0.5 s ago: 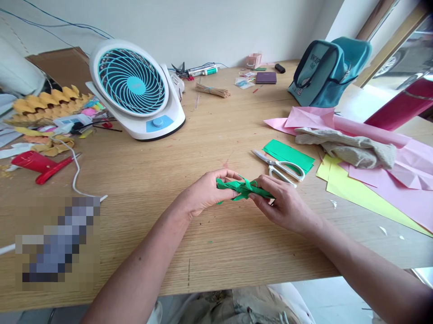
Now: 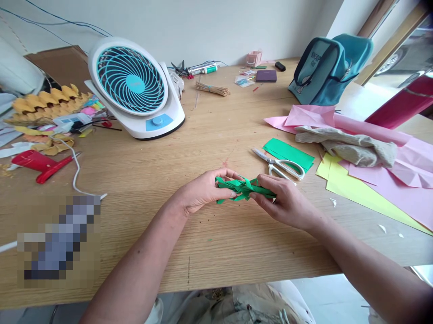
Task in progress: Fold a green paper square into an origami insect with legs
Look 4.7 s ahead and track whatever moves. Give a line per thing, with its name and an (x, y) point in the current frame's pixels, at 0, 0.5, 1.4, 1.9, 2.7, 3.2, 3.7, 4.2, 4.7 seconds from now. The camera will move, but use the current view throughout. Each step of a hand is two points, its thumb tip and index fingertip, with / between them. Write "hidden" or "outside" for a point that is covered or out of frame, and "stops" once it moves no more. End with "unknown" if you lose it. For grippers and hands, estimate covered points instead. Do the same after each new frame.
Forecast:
left hand: (239, 196)/(243, 181) (243, 192)/(246, 182) (245, 192)/(250, 185) (230, 184)/(230, 170) (246, 180)/(246, 176) (247, 179)/(248, 179) (251, 181)/(252, 180) (254, 181)/(253, 179) (256, 181)/(251, 182)
right hand: (252, 195)/(261, 201) (248, 194)/(255, 200) (251, 187)/(256, 194) (258, 188)/(260, 188) (253, 186)/(256, 183) (258, 181)/(252, 172) (257, 179)/(253, 176) (259, 179)/(255, 178) (258, 178)/(256, 184)

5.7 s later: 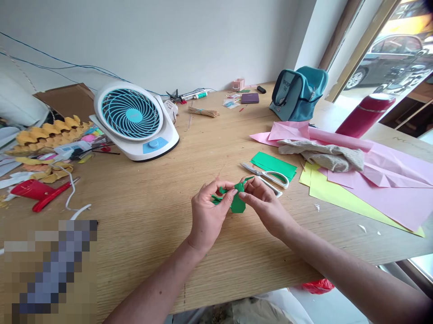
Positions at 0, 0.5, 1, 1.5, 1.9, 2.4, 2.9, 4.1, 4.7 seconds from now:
green origami piece with wide flat body: (238, 199) (238, 199) (237, 199) (236, 199) (237, 200) (236, 200) (236, 200) (238, 204) (251, 189)
left hand: (235, 191)/(234, 189) (235, 191)/(238, 187) (236, 192)/(239, 191) (235, 192)/(239, 192) (236, 191)/(238, 193) (234, 189)/(235, 191) (237, 191)/(237, 192) (229, 182)/(232, 185) (222, 179)/(225, 183)
right hand: (239, 192)/(243, 191) (241, 192)/(243, 189) (241, 191)/(243, 189) (238, 194)/(243, 190) (237, 195)/(245, 190) (239, 190)/(244, 187) (239, 190)/(240, 196) (232, 196)/(230, 195) (244, 183)/(247, 186)

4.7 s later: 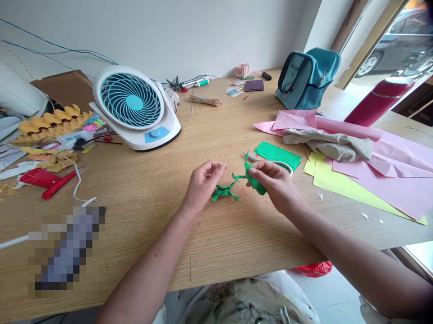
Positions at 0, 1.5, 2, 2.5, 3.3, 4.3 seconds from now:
green origami piece with bent legs: (224, 191) (225, 183) (219, 180) (221, 180) (224, 187) (221, 184)
green origami piece with wide flat body: (254, 177) (256, 184) (259, 179) (258, 177) (246, 183) (246, 187)
left hand: (226, 168)/(228, 172) (230, 186)/(229, 182) (222, 179)/(220, 174) (226, 184)/(222, 175) (233, 185)/(230, 178) (234, 191)/(234, 175)
right hand: (248, 171)/(250, 175) (250, 183)/(249, 185) (252, 177)/(252, 178) (250, 178)/(250, 173) (254, 188)/(249, 191) (247, 197)/(246, 193)

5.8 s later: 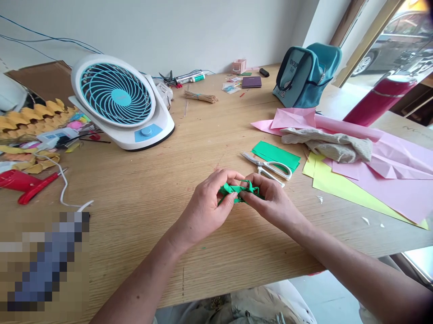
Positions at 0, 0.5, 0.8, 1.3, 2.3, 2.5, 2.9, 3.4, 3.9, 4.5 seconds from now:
green origami piece with bent legs: (231, 189) (230, 191) (229, 190) (229, 191) (235, 196) (238, 200) (233, 174) (216, 176) (216, 176) (220, 171)
green origami piece with wide flat body: (248, 190) (249, 193) (247, 193) (248, 195) (260, 212) (261, 209) (249, 198) (235, 188) (238, 188) (240, 186)
left hand: (235, 194)/(244, 183) (238, 193)/(244, 184) (237, 193)/(241, 181) (233, 195)/(241, 183) (238, 196)/(243, 191) (236, 197)/(243, 193) (212, 173)/(211, 165) (228, 173)/(223, 175) (228, 173)/(222, 175) (225, 173)/(224, 181)
right hand: (240, 196)/(242, 193) (239, 196)/(245, 186) (242, 201)/(239, 183) (243, 205)/(241, 184) (246, 184)/(237, 195) (241, 194)/(235, 196) (237, 182)/(237, 181) (230, 195)/(233, 181) (228, 194)/(236, 189) (230, 192)/(236, 183)

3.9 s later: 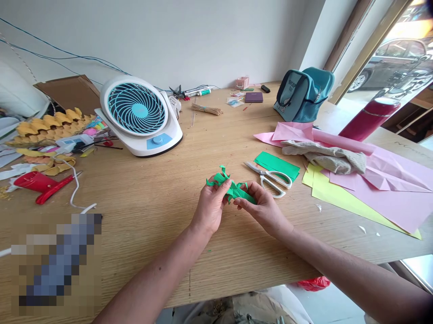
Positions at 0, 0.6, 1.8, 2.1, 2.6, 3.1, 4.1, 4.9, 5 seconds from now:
green origami piece with bent legs: (223, 182) (227, 177) (213, 152) (215, 156) (212, 156) (211, 155) (212, 156) (215, 160) (216, 158)
green origami piece with wide flat body: (243, 193) (245, 192) (216, 168) (217, 169) (214, 169) (213, 168) (208, 166) (209, 172) (208, 170)
left hand: (234, 180)/(228, 182) (232, 180)/(230, 187) (218, 154)/(212, 151) (218, 159)/(212, 153) (208, 160)/(203, 152) (221, 175)/(207, 160) (209, 174)/(207, 164) (205, 177)/(202, 165) (205, 176)/(201, 164)
right hand: (234, 199)/(240, 195) (236, 197)/(241, 189) (230, 174)/(231, 167) (230, 174)/(231, 169) (229, 170)/(229, 165) (223, 153)/(219, 148) (214, 151)/(212, 150) (221, 150)/(218, 142) (229, 145)/(227, 140)

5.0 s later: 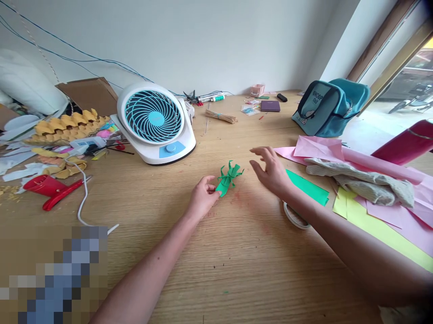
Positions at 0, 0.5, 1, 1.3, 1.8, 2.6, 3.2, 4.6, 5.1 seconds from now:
green origami piece with bent legs: (233, 173) (263, 178) (263, 180) (263, 180) (260, 182) (258, 182) (256, 181) (249, 182) (254, 186)
green origami piece with wide flat body: (224, 185) (248, 198) (248, 196) (249, 196) (249, 202) (249, 201) (248, 203) (236, 198) (240, 203)
left hand: (220, 192)/(216, 178) (247, 204)/(244, 191) (252, 205)/(251, 198) (253, 204)/(251, 201) (254, 205)/(248, 195) (251, 202)/(247, 196) (251, 204)/(246, 195) (237, 200)/(239, 194) (239, 203)/(242, 197)
right hand: (251, 162)/(249, 155) (259, 177)/(251, 182) (258, 182)/(252, 186) (257, 184)/(250, 184) (255, 187)/(250, 188) (255, 186)/(253, 189) (257, 182)/(253, 187) (257, 184)/(250, 181) (256, 186)/(253, 185)

